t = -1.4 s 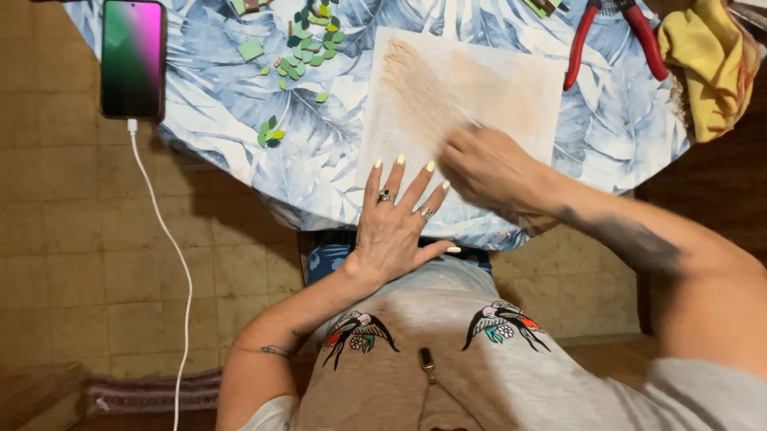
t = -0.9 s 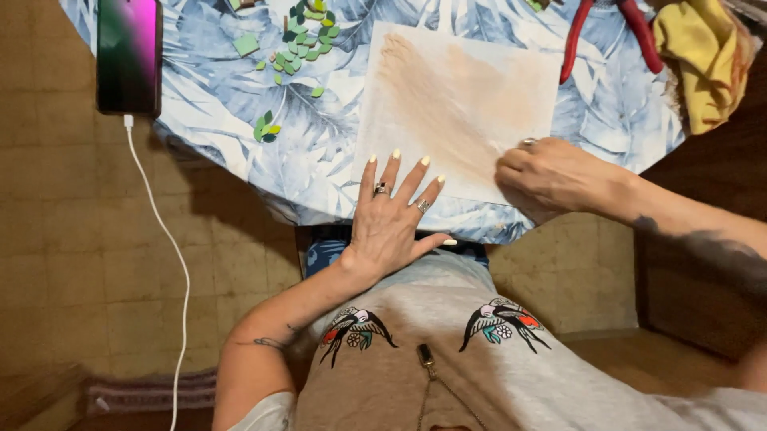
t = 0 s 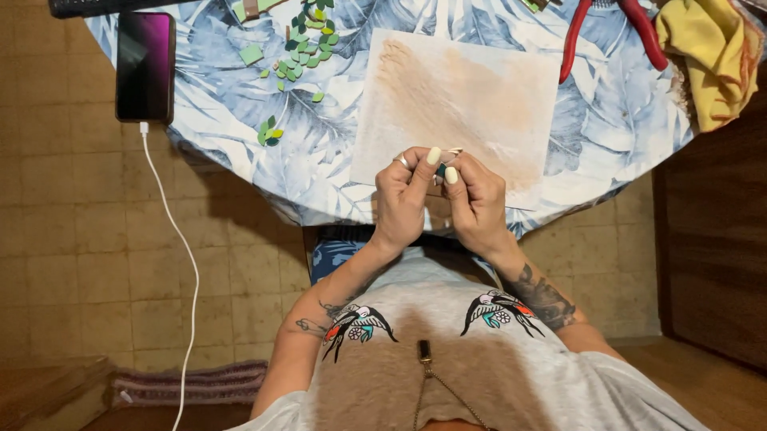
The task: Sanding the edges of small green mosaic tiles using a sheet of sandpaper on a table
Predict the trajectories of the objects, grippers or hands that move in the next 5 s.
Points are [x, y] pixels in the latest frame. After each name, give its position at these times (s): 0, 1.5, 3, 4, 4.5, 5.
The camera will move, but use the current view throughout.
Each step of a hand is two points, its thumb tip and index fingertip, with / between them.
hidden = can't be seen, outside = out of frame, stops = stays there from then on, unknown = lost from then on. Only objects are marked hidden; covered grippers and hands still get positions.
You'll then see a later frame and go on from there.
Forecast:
left hand: [436, 151]/[452, 163] [434, 182]/[443, 157] [446, 230]/[436, 185] stops
right hand: [448, 166]/[438, 181] [454, 160]/[449, 181] [428, 149]/[436, 144] [458, 172]/[468, 169] [454, 170]/[461, 169] [380, 102]/[391, 98]

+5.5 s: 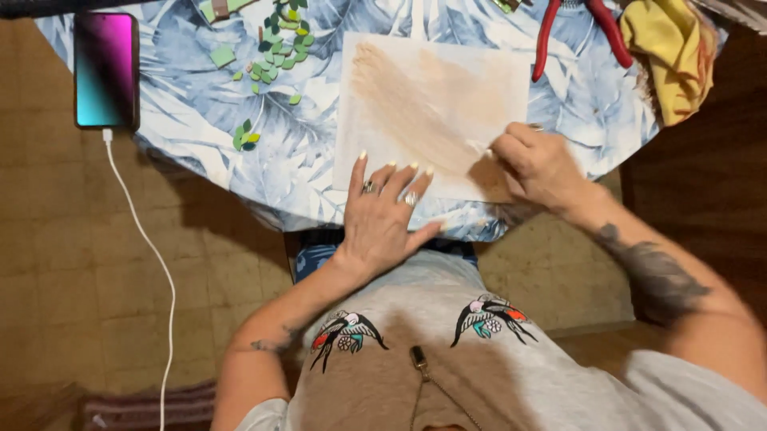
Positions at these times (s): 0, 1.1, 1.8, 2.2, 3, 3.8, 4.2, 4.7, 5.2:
left hand: [443, 224]/[428, 175] [432, 218]/[424, 185] [434, 232]/[425, 185] [434, 234]/[424, 186] [432, 173]/[436, 146] [427, 224]/[422, 181] [428, 234]/[422, 181] [425, 242]/[415, 187] [421, 236]/[409, 186]
right hand: [497, 157]/[506, 159] [485, 171]/[495, 171] [476, 188]/[479, 181] [353, 90]/[361, 89] [435, 161]/[444, 173] [463, 172]/[469, 169] [359, 84]/[378, 86] [412, 162]/[420, 161] [456, 183]/[455, 175]

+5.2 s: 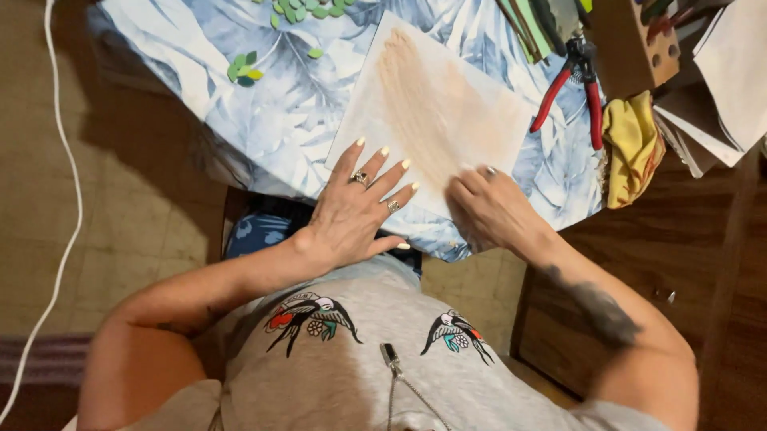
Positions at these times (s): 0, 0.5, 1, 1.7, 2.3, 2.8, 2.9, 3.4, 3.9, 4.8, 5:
left hand: [406, 243]/[411, 190] [405, 245]/[415, 185] [428, 216]/[434, 172] [434, 168]/[446, 175] [421, 197]/[438, 172] [423, 201]/[435, 173] [421, 200]/[432, 172] [424, 209]/[438, 176] [411, 232]/[416, 188] [445, 201]/[461, 175] [441, 199]/[462, 180]
right hand: [454, 203]/[453, 195] [383, 86]/[397, 95] [483, 188]/[477, 183] [446, 179]/[427, 191] [441, 182]/[420, 192] [436, 195]/[413, 192] [439, 192]/[415, 192] [466, 197]/[469, 195] [391, 66]/[402, 76] [443, 190]/[431, 202] [436, 191]/[433, 209]

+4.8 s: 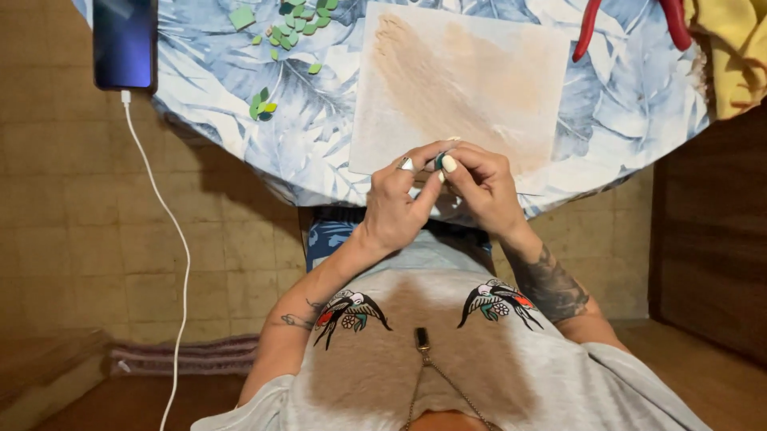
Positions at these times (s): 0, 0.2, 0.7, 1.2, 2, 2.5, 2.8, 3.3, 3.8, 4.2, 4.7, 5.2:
dark teal leaf-shaped tile: [439, 160] [445, 161] [439, 164] [432, 164] [431, 170] [425, 175] [431, 176] [430, 179] [447, 163] [460, 149] [477, 132] [437, 151]
left hand: [446, 174]/[453, 143] [440, 173]/[454, 148] [438, 171]/[450, 149] [437, 181]/[457, 139] [424, 183]/[454, 143] [422, 191]/[450, 144] [424, 195]/[448, 151] [426, 198]/[450, 153] [439, 210]/[440, 165] [437, 213]/[438, 166] [451, 186]/[443, 132] [441, 165]/[448, 133]
right hand: [445, 163]/[439, 177] [439, 165]/[443, 183] [450, 154]/[448, 188] [445, 167]/[436, 185] [445, 172]/[438, 198] [430, 171]/[435, 199] [440, 173]/[439, 198] [439, 177]/[433, 195] [473, 164]/[478, 162] [398, 57]/[419, 69] [482, 140]/[483, 150] [444, 144]/[446, 178]

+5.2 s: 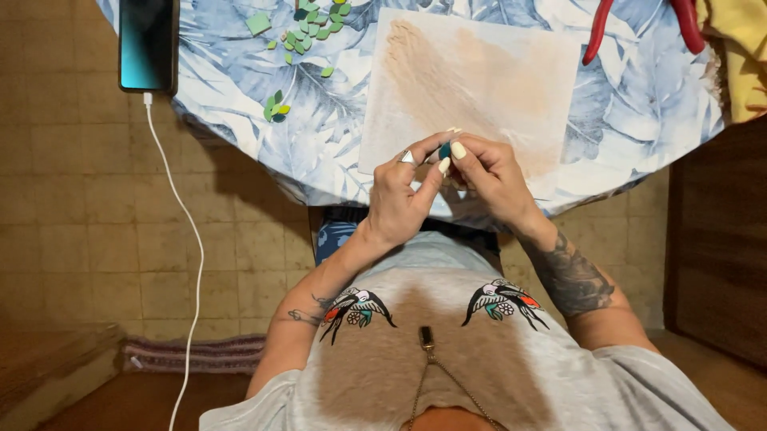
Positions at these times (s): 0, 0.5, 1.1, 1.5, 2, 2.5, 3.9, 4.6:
dark teal leaf-shaped tile: [445, 151] [442, 160] [417, 140] [312, 68] [294, 93] [298, 95] [291, 99] [291, 99]
left hand: [448, 164]/[455, 133] [444, 170]/[450, 146] [404, 152]/[405, 119] [376, 156]/[380, 130] [359, 148]/[370, 123] [358, 146]/[368, 121] [363, 148]/[373, 123] [385, 148]/[387, 119]
right hand: [451, 144]/[453, 178] [436, 143]/[438, 176] [416, 131]/[423, 155] [303, 65]/[306, 66] [285, 83]/[279, 79] [286, 86]/[287, 75] [320, 85]/[322, 70] [380, 43]/[368, 27]

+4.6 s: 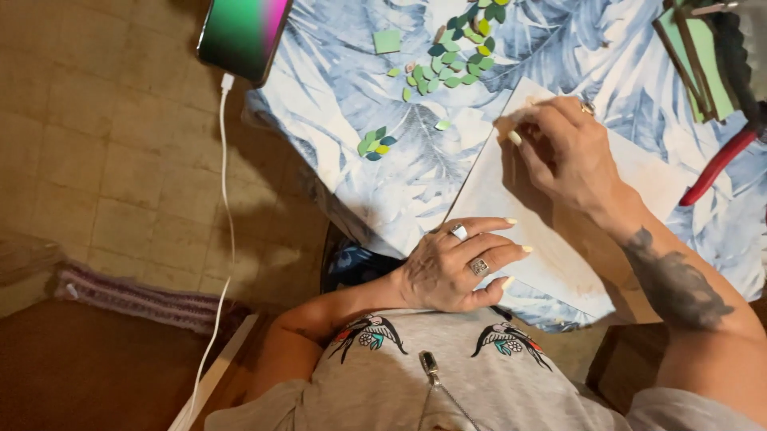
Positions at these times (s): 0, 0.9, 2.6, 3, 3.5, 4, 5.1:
light green leaf-shaped tile: hidden hidden hidden [506, 95] [553, 232] [572, 292] [581, 295]
left hand: [505, 272]/[523, 250] [497, 267]/[519, 250] [496, 268]/[518, 253] [497, 268]/[518, 247] [514, 263]/[526, 241] [567, 296]/[561, 301] [575, 308]/[609, 293]
right hand: [521, 138]/[517, 120] [529, 44]/[522, 32] [497, 16]/[514, 12] [526, 95]/[527, 96] [557, 236]/[571, 230] [580, 290]/[592, 278] [586, 283]/[571, 304]

